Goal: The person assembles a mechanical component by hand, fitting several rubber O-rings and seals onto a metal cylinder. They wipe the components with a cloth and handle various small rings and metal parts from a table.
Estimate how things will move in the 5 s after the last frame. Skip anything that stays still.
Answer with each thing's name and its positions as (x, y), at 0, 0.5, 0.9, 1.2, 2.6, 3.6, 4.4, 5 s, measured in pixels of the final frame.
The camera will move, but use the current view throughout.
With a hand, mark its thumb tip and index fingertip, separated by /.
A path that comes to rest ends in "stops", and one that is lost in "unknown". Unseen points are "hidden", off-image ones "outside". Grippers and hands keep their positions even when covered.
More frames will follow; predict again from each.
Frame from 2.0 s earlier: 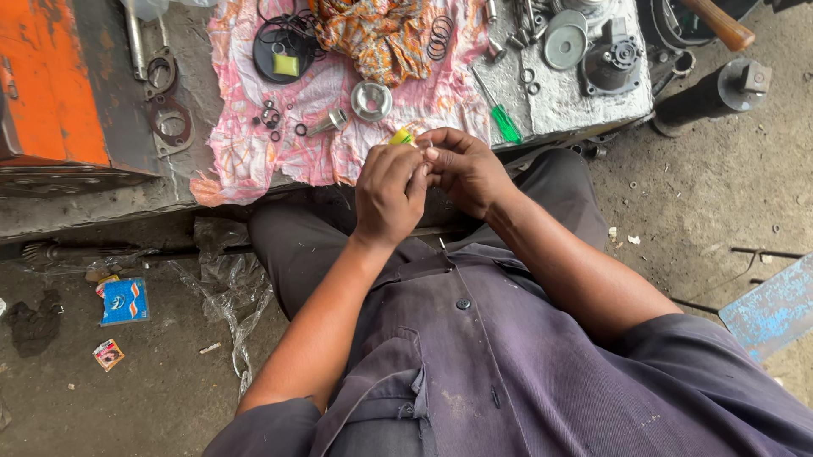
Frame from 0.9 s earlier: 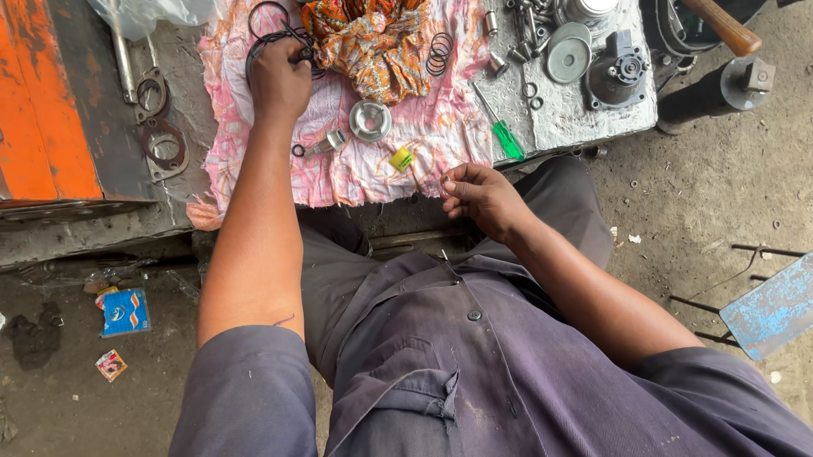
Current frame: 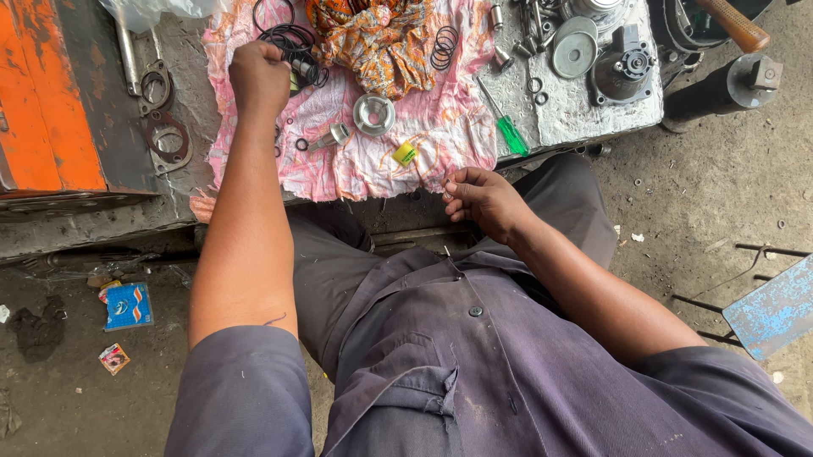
small metal valve piston with black seal: hidden hidden (271, 48) (271, 45) (274, 54) (280, 55) (282, 66) (271, 60)
left hand: (279, 60)/(279, 54) (275, 56)/(274, 63) (263, 48)/(272, 51) (258, 49)/(269, 48) (280, 65)/(273, 51) (277, 56)/(268, 56) (291, 81)/(277, 83) (277, 64)/(264, 71)

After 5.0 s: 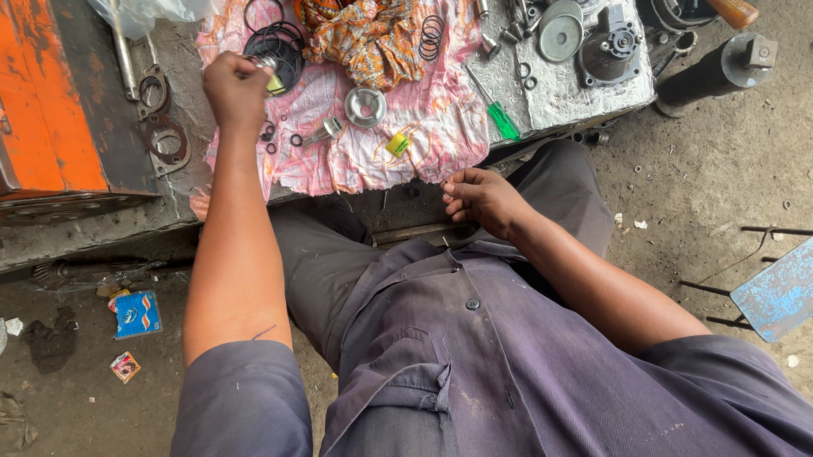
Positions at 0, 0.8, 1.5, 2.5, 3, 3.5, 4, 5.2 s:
small metal valve piston with black seal: (264, 63) (250, 56) (243, 51) (259, 57) (263, 48) (260, 53) (270, 65) (271, 71)
bunch of black rubber O-rings: (273, 48) (253, 44) (240, 35) (256, 45) (261, 36) (252, 46) (263, 49) (272, 54)
left hand: (270, 67)/(258, 75) (228, 54)/(246, 51) (232, 51)/(248, 46) (254, 58)/(261, 54) (259, 58)/(263, 45) (256, 67)/(264, 33) (252, 56)/(270, 51) (260, 67)/(260, 60)
right hand: (450, 185)/(450, 185) (453, 186)/(452, 186) (452, 187)/(451, 188) (448, 189)/(450, 189) (448, 187)/(449, 188) (447, 187)/(446, 188) (443, 188)/(444, 190) (409, 158)/(407, 155)

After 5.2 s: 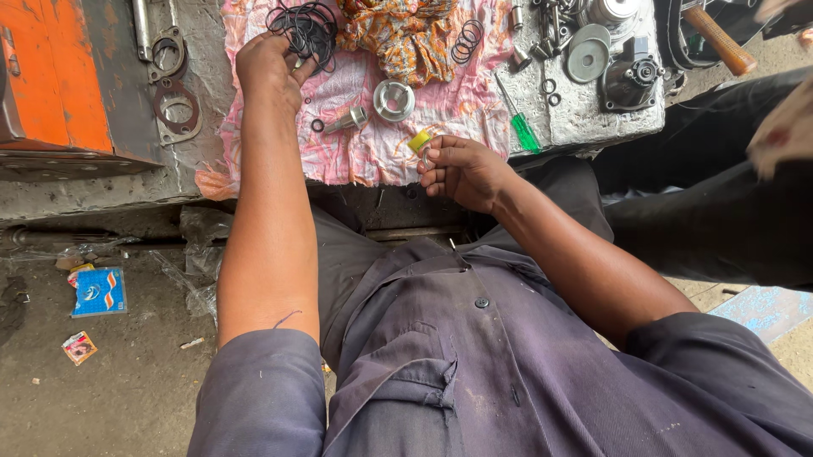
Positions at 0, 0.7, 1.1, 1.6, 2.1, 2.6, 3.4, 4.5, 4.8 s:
small metal valve piston with black seal: (295, 46) (297, 36) (301, 43) (307, 47) (308, 44) (319, 48) (327, 58) (314, 60) (316, 67)
bunch of black rubber O-rings: (299, 29) (296, 26) (290, 27) (295, 26) (299, 24) (305, 27) (315, 48) (305, 56) (305, 52)
left hand: (285, 40)/(285, 32) (271, 38)/(288, 29) (278, 45)/(289, 32) (279, 26)/(299, 39) (278, 14)/(299, 36) (291, 20)/(309, 40) (316, 50)/(313, 44) (289, 49)/(304, 40) (293, 47)/(310, 41)
right hand: (432, 152)/(429, 149) (317, 72)/(331, 53) (330, 40)/(331, 31) (326, 38)/(339, 14) (323, 56)/(328, 33) (336, 68)/(347, 49) (346, 68)/(352, 47) (325, 54)/(333, 46) (324, 56)/(324, 46)

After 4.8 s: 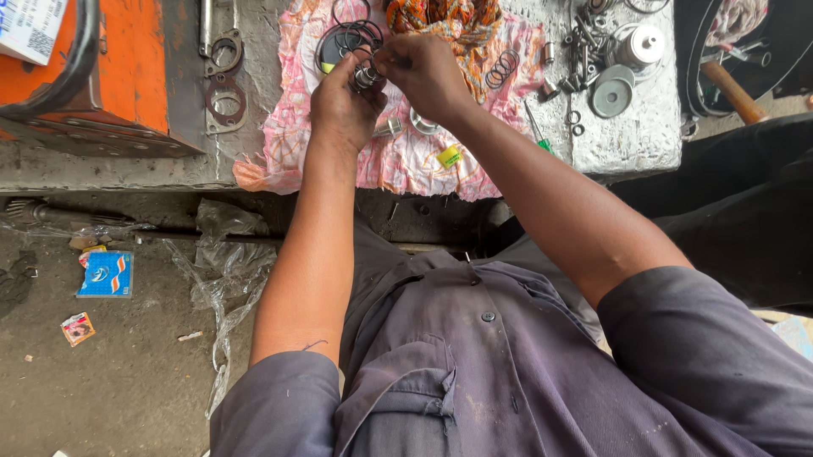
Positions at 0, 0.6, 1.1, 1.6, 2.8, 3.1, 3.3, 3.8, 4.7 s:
small metal valve piston with black seal: (365, 76) (361, 72) (359, 64) (317, 93) (447, 181) (452, 200) (455, 210) (452, 224) (464, 215)
bunch of black rubber O-rings: (366, 61) (365, 52) (367, 46) (356, 35) (375, 58) stops
left hand: (347, 55)/(363, 51) (343, 48)/(363, 47) (345, 60)/(358, 56) (304, 86)/(311, 87) (448, 191)/(442, 169) (450, 206)/(448, 189) (444, 212)/(449, 200) (442, 215)/(460, 218) (445, 213)/(454, 222)
right hand: (380, 68)/(381, 58) (378, 88)/(381, 73) (383, 67)/(379, 59) (366, 53)/(371, 38) (463, 190)/(448, 162) (476, 205)/(461, 181) (466, 215)/(460, 198) (457, 233)/(455, 215) (472, 231)/(468, 203)

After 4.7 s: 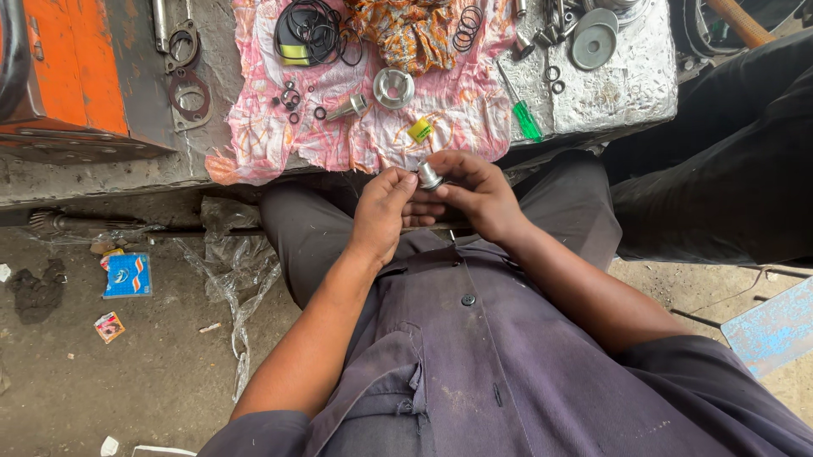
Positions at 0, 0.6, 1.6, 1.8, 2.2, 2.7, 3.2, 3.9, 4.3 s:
small metal valve piston with black seal: (429, 176) (435, 190) (435, 173) (442, 165) (445, 167) (436, 176) (432, 185) (435, 191) (436, 199)
stepped hollow metal cylinder: (347, 108) (347, 108) (347, 108) (347, 108) (354, 97) (389, 168) (409, 184) (415, 189) (415, 195)
left hand: (410, 176)/(422, 185) (437, 194)/(429, 178) (407, 163)/(406, 154) (360, 114)/(349, 85) (357, 105)/(349, 84) (392, 184)/(391, 149) (414, 202)/(425, 167) (421, 205)/(427, 173) (426, 211)/(428, 183)
right hand: (440, 192)/(431, 163) (450, 196)/(434, 181) (446, 180)/(441, 167) (452, 172)/(448, 160) (455, 171)/(450, 160) (449, 189)/(444, 169) (443, 200)/(442, 180) (439, 204)/(438, 181) (440, 207)/(432, 194)

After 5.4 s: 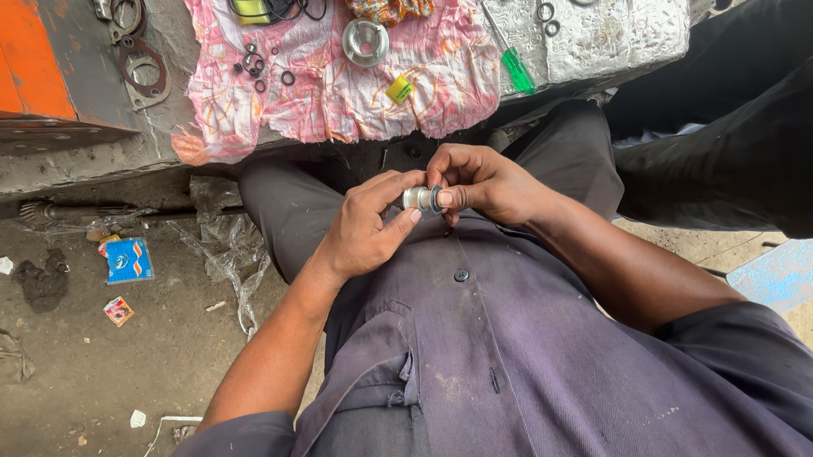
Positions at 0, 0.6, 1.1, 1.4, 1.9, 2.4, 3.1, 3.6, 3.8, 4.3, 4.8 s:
small metal valve piston with black seal: (432, 199) (433, 203) (429, 176) (435, 170) (428, 157) (421, 151) hidden hidden hidden hidden hidden
stepped hollow metal cylinder: (415, 199) (421, 202) (412, 180) (408, 176) (398, 153) (392, 146) (358, 18) (366, 16) (362, 19) (361, 18) (382, 117)
left hand: (414, 213)/(422, 177) (426, 218)/(433, 181) (426, 194)/(412, 157) (418, 190)/(407, 153) (406, 165)/(407, 142) (398, 155)/(398, 136) (359, 30)/(353, 14) (363, 38)/(352, 10) (360, 41)/(350, 14) (358, 37)/(350, 11) (371, 130)/(371, 112)
right hand: (439, 199)/(436, 191) (438, 201)/(443, 188) (436, 188)/(429, 162) (437, 180)/(425, 161) (433, 164)/(420, 150) (431, 159)/(421, 147) (441, 154)/(437, 154) (442, 155)/(437, 155) (441, 156)/(436, 156) (440, 157)/(435, 158) (438, 154)/(431, 119)

